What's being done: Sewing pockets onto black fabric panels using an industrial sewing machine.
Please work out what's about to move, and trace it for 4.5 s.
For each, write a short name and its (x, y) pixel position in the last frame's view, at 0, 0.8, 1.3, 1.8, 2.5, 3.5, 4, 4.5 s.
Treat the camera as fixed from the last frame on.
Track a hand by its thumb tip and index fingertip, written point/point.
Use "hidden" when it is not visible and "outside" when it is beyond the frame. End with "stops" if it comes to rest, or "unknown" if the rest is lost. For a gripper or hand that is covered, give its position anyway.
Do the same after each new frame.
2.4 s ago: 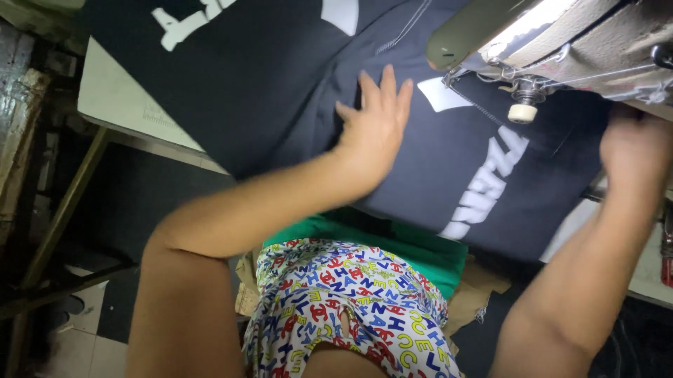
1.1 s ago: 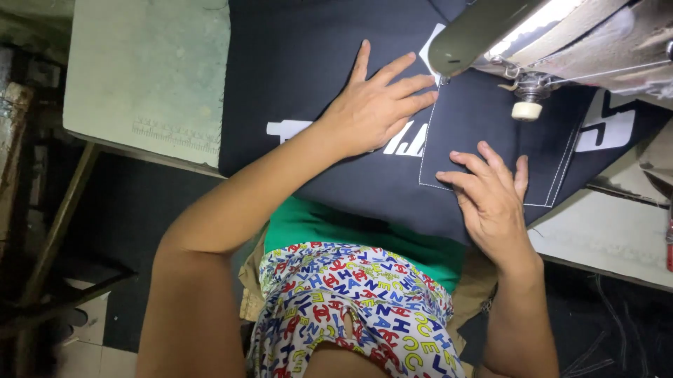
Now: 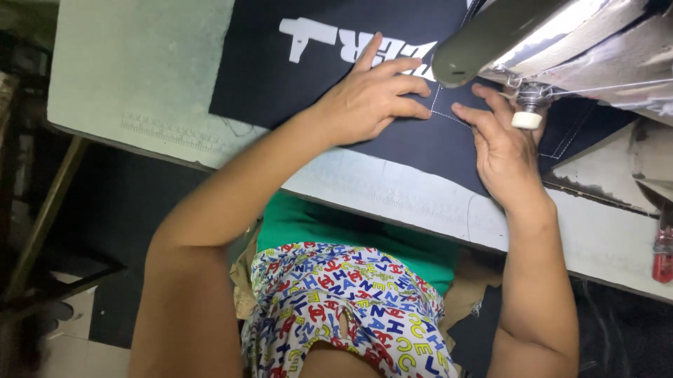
black fabric panel with white print: (421, 79) (400, 60) (402, 79) (410, 75) (492, 166) (490, 151) stops
left hand: (398, 112)/(424, 118) (399, 78)/(431, 92) (397, 79)/(410, 90) (388, 102)/(398, 51) (393, 127)/(420, 114) (392, 166)/(368, 131) (359, 184)/(347, 171) (399, 140)/(415, 109)
right hand: (475, 124)/(455, 112) (571, 85)/(611, 74) unknown

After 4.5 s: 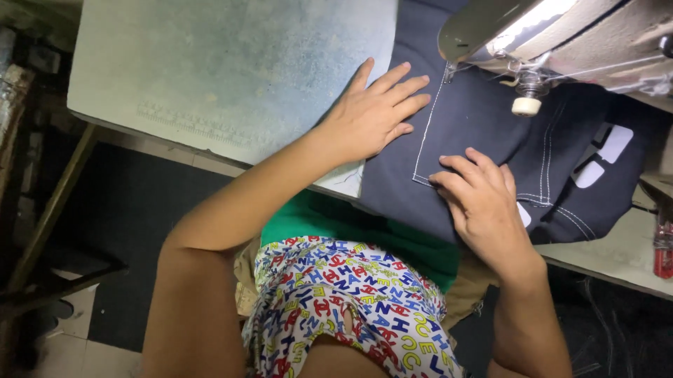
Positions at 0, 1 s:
black fabric panel with white print: (500, 136) (503, 112)
left hand: (411, 126)/(426, 96) (398, 117)/(433, 126)
right hand: (443, 192)/(434, 180) (473, 131)/(454, 118)

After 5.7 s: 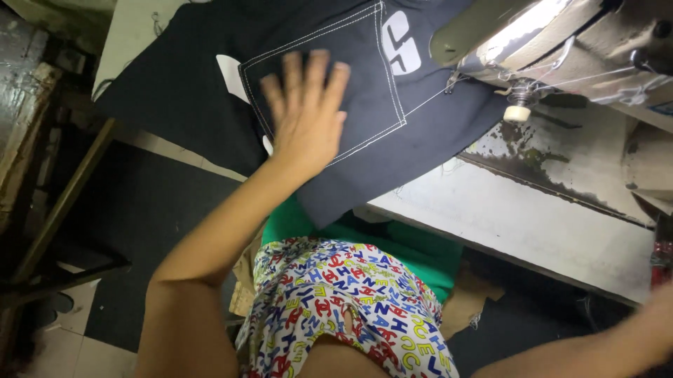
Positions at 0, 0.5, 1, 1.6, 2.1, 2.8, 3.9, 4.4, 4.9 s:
black fabric panel with white print: (294, 94) (297, 96) (300, 95) (303, 97) (303, 97) (259, 83) (296, 106) stops
red-handled thread snips: (661, 250) (580, 213) (438, 142) (435, 132) (433, 133) (488, 177) (421, 168) (425, 167) (432, 168)
left hand: (342, 118)/(342, 68) (397, 137)/(393, 119) (401, 123)/(395, 121) (404, 130)/(396, 133) (398, 126)/(389, 134) (382, 86)/(395, 54) (326, 127)/(348, 122) (323, 133)/(343, 123) (326, 136)/(344, 123)

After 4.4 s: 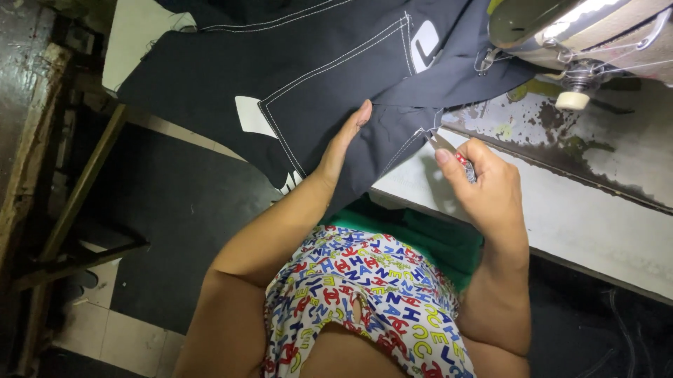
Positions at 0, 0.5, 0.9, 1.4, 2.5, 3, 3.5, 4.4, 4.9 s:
black fabric panel with white print: (310, 84) (308, 81) (307, 83) (336, 103) (428, 110) (445, 125) (460, 119) (421, 106) (426, 115)
red-handled thread snips: (456, 156) (460, 157) (450, 140) (602, 185) hidden hidden hidden hidden hidden
black pocket piece with white stitched hem: hidden hidden hidden hidden hidden hidden hidden (569, 298) (536, 299)
left hand: (336, 114)/(359, 103) (340, 117)/(359, 103) (362, 115)/(379, 101) (422, 102)/(406, 111) (404, 68)/(422, 36) (421, 59)/(438, 34) (429, 32)/outside (370, 36)/(359, 7) (394, 56)/(383, 15)
right hand: (439, 154)/(456, 172) (441, 155)/(459, 170) (445, 141)/(452, 162) (602, 164)/(620, 163) (665, 184)/(672, 146) (559, 250)/(632, 235) (665, 149)/outside (642, 310)/(640, 297) (548, 324)/(577, 334)

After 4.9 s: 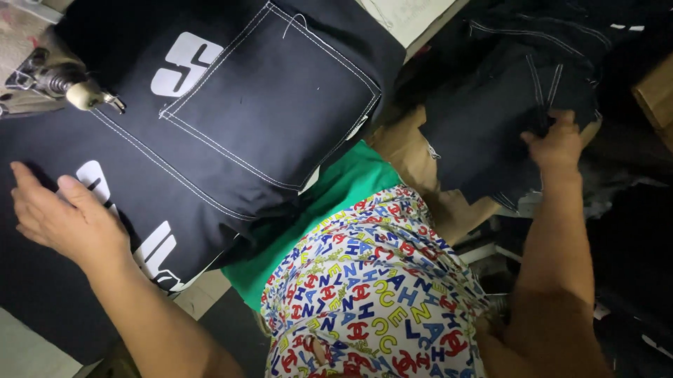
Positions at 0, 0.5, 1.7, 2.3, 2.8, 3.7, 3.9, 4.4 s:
black fabric panel with white print: (168, 163) (180, 171) (40, 245) (29, 267) stops
black pocket piece with white stitched hem: (492, 128) (497, 126) (157, 234) (154, 238) (121, 271) (141, 267) (147, 257) (140, 259)
left hand: (61, 180)/(14, 166) (82, 189)/(49, 175) (66, 262)/(63, 261) (91, 238)/(72, 234) (68, 237)/(77, 234) (138, 165)/(121, 169) (133, 171)/(123, 180) (93, 194)/(82, 174)
right hand: (524, 136)/(555, 116) (546, 134)/(556, 124) (353, 107)/(340, 73) (246, 122)/(228, 97) (165, 252)/(153, 252) (192, 258)/(186, 249) (189, 196)/(179, 190) (230, 104)/(220, 58)

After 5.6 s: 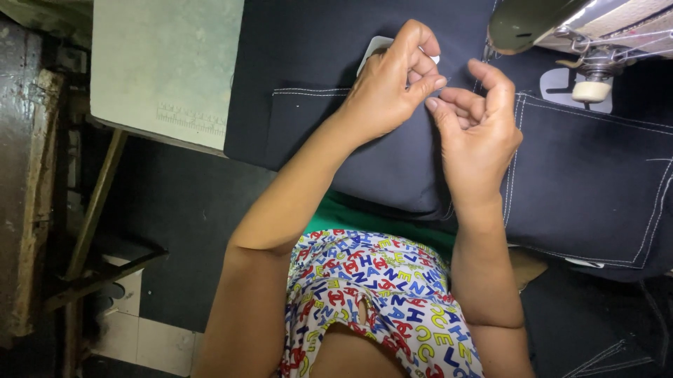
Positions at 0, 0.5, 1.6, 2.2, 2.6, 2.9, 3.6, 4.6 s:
black pocket piece with white stitched hem: (357, 149) (359, 152) (359, 151) (350, 148) (348, 146) (343, 148) (345, 147) (349, 146)
left hand: (441, 82)/(429, 56) (441, 83)/(447, 50) (434, 93)/(444, 23) (435, 88)/(449, 79) (435, 86)/(446, 80) (434, 92)/(430, 72) (426, 85)/(431, 66) (434, 92)/(427, 69)
right hand: (430, 99)/(472, 69) (441, 97)/(482, 84) (440, 98)/(473, 79) (444, 172)/(444, 166) (406, 185)/(436, 170) (410, 187)/(412, 174) (414, 187)/(414, 171) (416, 188)/(418, 174)

